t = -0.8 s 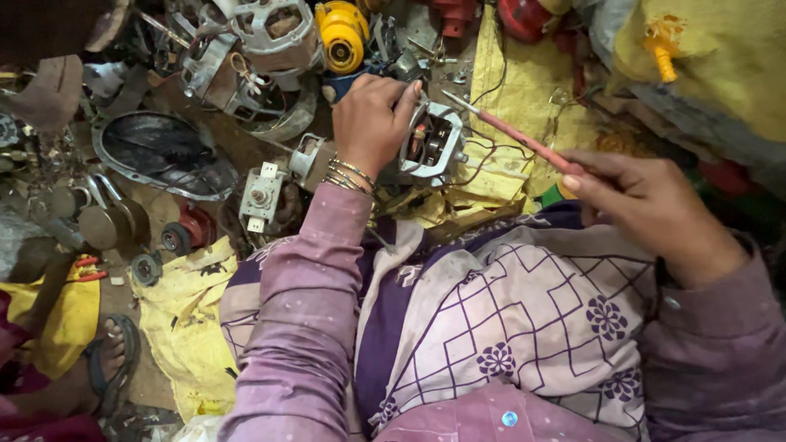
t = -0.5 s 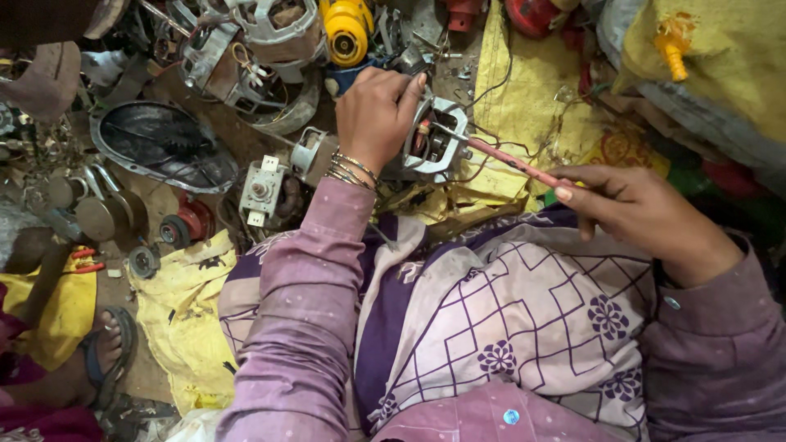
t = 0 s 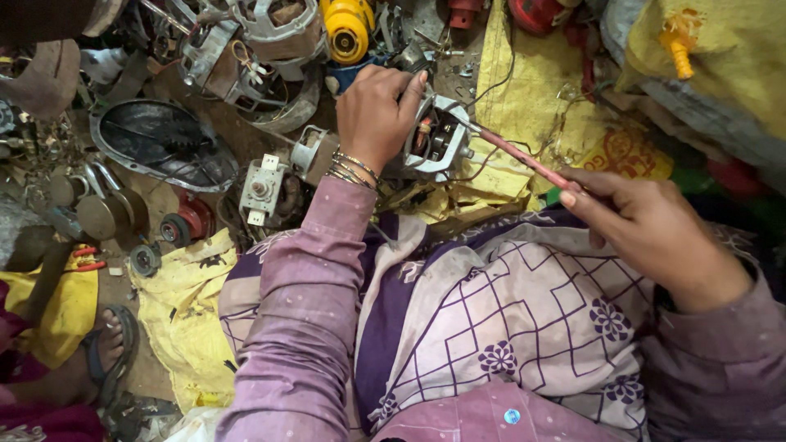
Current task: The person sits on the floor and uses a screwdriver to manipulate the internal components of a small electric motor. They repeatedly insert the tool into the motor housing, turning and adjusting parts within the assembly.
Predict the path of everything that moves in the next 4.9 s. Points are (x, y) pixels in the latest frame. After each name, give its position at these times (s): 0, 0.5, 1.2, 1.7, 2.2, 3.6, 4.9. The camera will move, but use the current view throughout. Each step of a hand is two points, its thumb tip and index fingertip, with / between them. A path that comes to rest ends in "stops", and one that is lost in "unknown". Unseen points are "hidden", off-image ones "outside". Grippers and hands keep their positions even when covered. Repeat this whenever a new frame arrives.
red-handled screwdriver: (521, 157) (518, 160) (512, 157) (508, 165) (505, 160) (503, 136) (531, 184)
left hand: (423, 75)/(412, 87) (423, 74)/(412, 86) (422, 73)/(411, 85) (421, 74)/(410, 88) (421, 74)/(410, 88) (434, 111)/(421, 96) (423, 110)/(423, 93)
right hand: (563, 200)/(565, 178) (553, 197)/(556, 173) (553, 184)/(532, 176) (551, 199)/(549, 185) (539, 198)/(542, 169) (529, 176)/(541, 146) (560, 219)/(565, 184)

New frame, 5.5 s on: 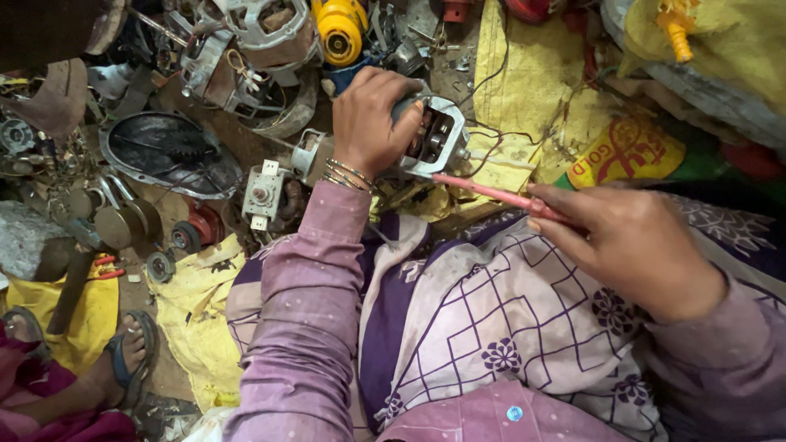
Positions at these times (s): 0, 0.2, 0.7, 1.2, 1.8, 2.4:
red-handled screwdriver: (504, 196) (534, 176) (512, 192) (657, 46) (578, 84) (532, 102)
left hand: (418, 103)/(416, 88) (420, 104)/(415, 91) (417, 102)/(415, 90) (401, 120)/(419, 89) (423, 86)/(422, 71) (396, 58)/(439, 83)
right hand: (540, 228)/(544, 189) (569, 216)/(578, 175) (549, 226)/(550, 190) (660, 110)/(663, 96) (603, 138)/(611, 115) (542, 128)/(572, 75)

